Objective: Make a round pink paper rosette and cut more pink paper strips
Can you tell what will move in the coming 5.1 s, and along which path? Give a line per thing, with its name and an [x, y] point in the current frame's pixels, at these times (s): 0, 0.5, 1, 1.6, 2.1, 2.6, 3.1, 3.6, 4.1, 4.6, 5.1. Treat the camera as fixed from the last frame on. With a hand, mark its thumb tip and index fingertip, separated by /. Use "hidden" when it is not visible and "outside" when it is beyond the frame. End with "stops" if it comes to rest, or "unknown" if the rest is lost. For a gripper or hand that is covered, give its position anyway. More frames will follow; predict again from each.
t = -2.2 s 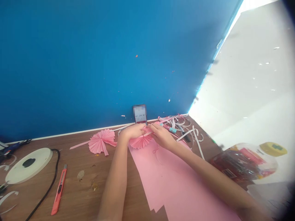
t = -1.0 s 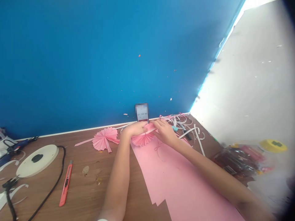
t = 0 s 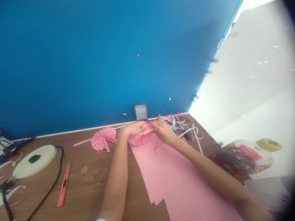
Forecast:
right hand: [156, 129]/[149, 124] [157, 127]/[150, 122] [158, 125]/[151, 121] [161, 126]/[152, 122] [149, 135]/[144, 132] stops

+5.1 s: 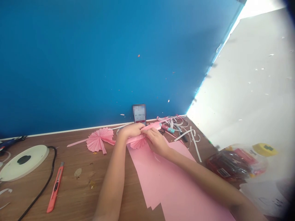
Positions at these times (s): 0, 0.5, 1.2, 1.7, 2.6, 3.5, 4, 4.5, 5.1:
right hand: [148, 137]/[141, 132] [148, 137]/[141, 133] [149, 137]/[142, 135] [148, 137]/[141, 136] [148, 137]/[141, 135] [152, 136]/[143, 133] [150, 134]/[144, 133] [147, 138]/[144, 137] [147, 142]/[141, 141]

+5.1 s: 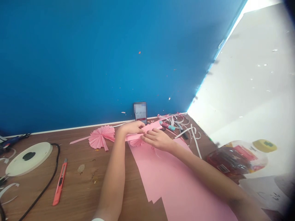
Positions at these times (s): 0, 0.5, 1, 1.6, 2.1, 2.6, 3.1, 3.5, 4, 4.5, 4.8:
pink pleated paper rosette: [139, 138] [139, 137] [140, 137] [140, 137] [140, 137] [140, 136] [140, 137] [141, 136] [142, 136] [142, 134] [144, 133]
left hand: [144, 132]/[143, 133] [143, 132]/[143, 132] [144, 131]/[142, 132] [143, 131]/[143, 132] [143, 131]/[143, 132] [143, 131]/[144, 132] [143, 130]/[143, 131] [144, 129]/[144, 131] [145, 129]/[144, 130] [137, 135]/[140, 133] [137, 133]/[139, 130]
right hand: [148, 138]/[142, 138] [147, 139]/[142, 138] [146, 136]/[141, 131] [147, 136]/[142, 131] [147, 135]/[141, 131] [147, 135]/[141, 131] [149, 134]/[142, 131] [148, 134]/[142, 130] [149, 133]/[142, 128] [151, 132]/[146, 126] [157, 127]/[153, 121]

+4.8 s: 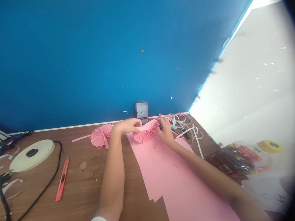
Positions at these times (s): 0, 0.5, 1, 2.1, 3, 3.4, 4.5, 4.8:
left hand: [139, 132]/[141, 129] [143, 129]/[142, 131] [144, 130]/[145, 130] [145, 126]/[144, 128] [145, 125]/[147, 121] [143, 123]/[144, 123] [145, 120]/[147, 116] [145, 121]/[147, 117]
right hand: [159, 126]/[155, 121] [152, 129]/[149, 126] [151, 128]/[150, 129] [153, 128]/[150, 126] [154, 128]/[152, 127] [152, 129]/[150, 130] [149, 129]/[148, 131] [152, 127]/[148, 124]

